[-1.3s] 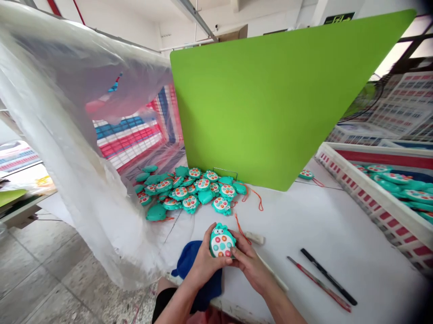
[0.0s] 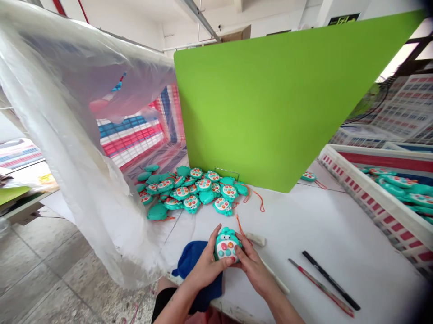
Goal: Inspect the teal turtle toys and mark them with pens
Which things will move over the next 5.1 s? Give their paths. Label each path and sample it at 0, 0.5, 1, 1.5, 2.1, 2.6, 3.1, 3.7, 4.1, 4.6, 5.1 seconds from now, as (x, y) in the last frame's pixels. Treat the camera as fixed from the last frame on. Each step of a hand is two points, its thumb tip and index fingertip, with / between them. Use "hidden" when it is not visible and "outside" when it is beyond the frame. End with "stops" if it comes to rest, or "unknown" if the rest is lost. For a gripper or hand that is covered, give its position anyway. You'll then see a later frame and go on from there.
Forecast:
teal turtle toy: (227, 247) (226, 247) (218, 244) (230, 252) (221, 251) (237, 240) hidden hidden hidden hidden hidden
teal turtle toy: (223, 205) (223, 205) (223, 205) (223, 205) (223, 205) (223, 205) (223, 205) (223, 208) (212, 230) (214, 236) (214, 239)
white eraser block: (256, 239) (256, 239) (258, 234) (228, 245) (240, 245) (243, 265) (234, 259) stops
left hand: (232, 259)/(222, 226) (226, 256)/(227, 236) (225, 246)/(219, 232) (232, 261)/(231, 245) (227, 249)/(220, 239) (221, 241)/(220, 230) (211, 232)/(212, 231) (211, 234)/(209, 229) (216, 240)/(205, 221) (217, 243)/(212, 234) (212, 245)/(212, 232)
right hand: (237, 244)/(232, 233) (238, 248)/(231, 235) (251, 233)/(253, 233) (228, 246)/(228, 229) (240, 244)/(234, 238) (245, 234)/(240, 230) (290, 206)/(288, 202) (228, 214)/(223, 203) (223, 232)/(217, 224) (233, 222)/(224, 218) (216, 241)/(216, 223)

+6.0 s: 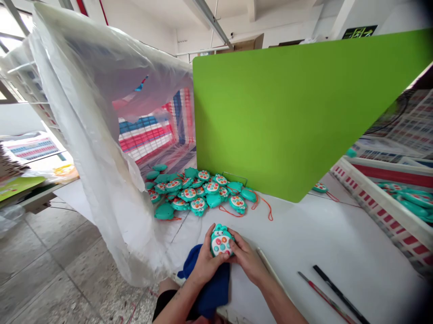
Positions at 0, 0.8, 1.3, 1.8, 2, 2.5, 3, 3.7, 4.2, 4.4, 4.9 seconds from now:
teal turtle toy: (221, 242) (325, 229) hidden hidden hidden hidden hidden hidden hidden hidden hidden
teal turtle toy: (237, 202) (237, 202) (237, 202) (237, 202) (244, 215) (241, 219) stops
teal turtle toy: (248, 194) (248, 194) (248, 194) (256, 201) (261, 219) (266, 222) (271, 227) stops
teal turtle toy: (234, 187) (234, 187) (234, 187) (234, 187) (234, 187) (236, 188) (249, 204) (234, 247) (235, 250) (238, 250) (309, 236)
left hand: (228, 255)/(215, 225) (221, 243)/(219, 231) (224, 243)/(224, 236) (224, 243)/(225, 241) (224, 243)/(226, 242) (224, 244)/(225, 242) (225, 243)/(225, 241) (234, 249)/(225, 225) (231, 245)/(223, 223) (235, 249)/(226, 224) (231, 244)/(226, 229)
right hand: (230, 239)/(225, 229) (316, 228)/(314, 226) unknown

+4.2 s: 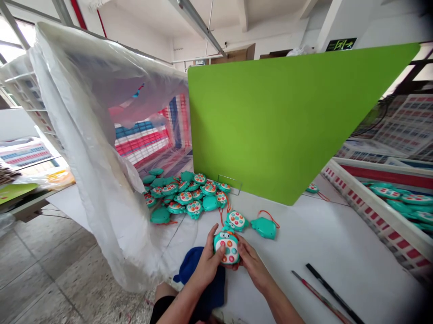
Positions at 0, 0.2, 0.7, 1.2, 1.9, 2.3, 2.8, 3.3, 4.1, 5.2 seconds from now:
teal turtle toy: (236, 221) (236, 221) (236, 221) (236, 221) (236, 221) (236, 221) (236, 221) (236, 221) (236, 225) (223, 246)
teal turtle toy: (265, 228) (265, 228) (265, 228) (265, 228) (238, 240) (222, 246) (251, 239) hidden hidden hidden
teal turtle toy: (227, 248) (229, 248) (297, 233) hidden hidden hidden hidden hidden hidden hidden
left hand: (225, 245)/(218, 225) (229, 249)/(220, 225) (225, 245)/(221, 230) (220, 239)/(220, 234) (219, 243)/(218, 229) (228, 256)/(216, 226) (215, 239)/(216, 228) (219, 241)/(222, 235) (217, 240)/(216, 231) (227, 255)/(219, 229)
right hand: (236, 243)/(229, 232) (235, 244)/(229, 232) (308, 231)/(299, 226) (293, 222)/(292, 214) (245, 233)/(241, 228) (234, 240)/(226, 233) (257, 235)/(254, 232) (327, 218)/(324, 209) (242, 230)/(242, 220) (226, 241)/(224, 234)

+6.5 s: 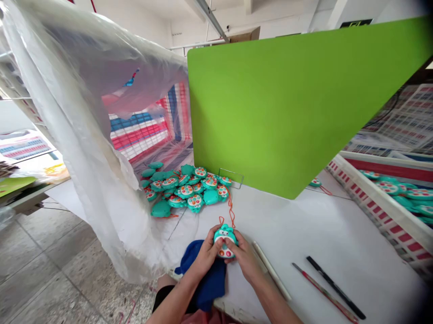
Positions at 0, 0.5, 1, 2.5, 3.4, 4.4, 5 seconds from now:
teal turtle toy: (225, 242) (224, 240) (225, 243) (249, 214) (222, 241) stops
left hand: (224, 242)/(223, 226) (230, 251)/(221, 224) (224, 242)/(222, 226) (222, 236)/(221, 227) (210, 227)/(217, 222) (231, 250)/(219, 222) (221, 239)/(218, 221)
right hand: (226, 236)/(223, 230) (233, 231)/(223, 231) (225, 236)/(221, 232) (246, 219)/(244, 208) (225, 250)/(216, 230) (230, 230)/(223, 228) (228, 232)/(225, 226)

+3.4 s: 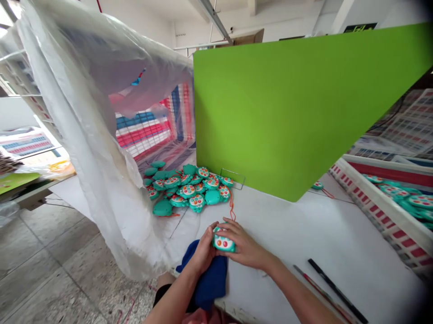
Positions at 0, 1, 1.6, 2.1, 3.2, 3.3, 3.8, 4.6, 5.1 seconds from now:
teal turtle toy: (224, 240) (223, 236) (225, 239) (225, 238) (228, 244) (234, 254) (247, 267) (222, 248) (223, 250)
black marker pen: (338, 291) (338, 291) (338, 291) (338, 291) (322, 258) (302, 248) (270, 256) (256, 240) (247, 240)
left hand: (212, 227)/(219, 222) (232, 250)/(220, 222) (223, 238)/(220, 221) (232, 251)/(220, 221) (234, 249)/(231, 240) (241, 262)/(238, 247) (247, 277)/(244, 261) (225, 247)/(221, 238) (228, 245)/(223, 238)
right hand: (226, 250)/(218, 230) (231, 230)/(225, 228) (230, 232)/(227, 226) (233, 231)/(227, 226) (319, 262)/(317, 265) (301, 250)/(296, 251) (250, 254)/(248, 251) (239, 234)/(240, 234) (234, 239)/(236, 242)

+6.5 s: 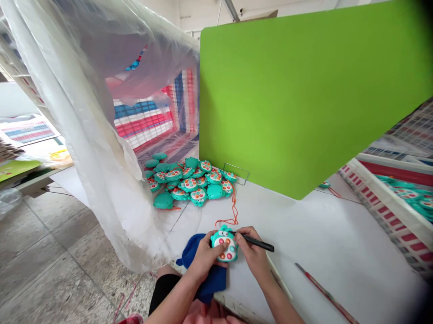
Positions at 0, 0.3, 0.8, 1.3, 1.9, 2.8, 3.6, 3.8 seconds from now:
teal turtle toy: (224, 246) (222, 243) (303, 229) hidden hidden hidden hidden hidden
teal turtle toy: (198, 196) (198, 196) (198, 196) (198, 196) (198, 196) (212, 207) (235, 244) (232, 244)
black marker pen: (254, 241) (243, 248) (330, 240) (335, 247) (251, 249) hidden (286, 274) (286, 274)
left hand: (229, 242)/(224, 234) (225, 241)/(222, 232) (221, 238)/(225, 233) (229, 251)/(233, 245) (242, 263)/(244, 251) (210, 209)/(208, 202) (236, 248)/(228, 223) (243, 261)/(226, 221)
right hand: (239, 233)/(238, 234) (234, 241)/(234, 228) (315, 229)/(319, 224) (305, 233)/(299, 236) (243, 240)/(246, 254) (253, 242)/(249, 225) (239, 240)/(235, 231) unknown

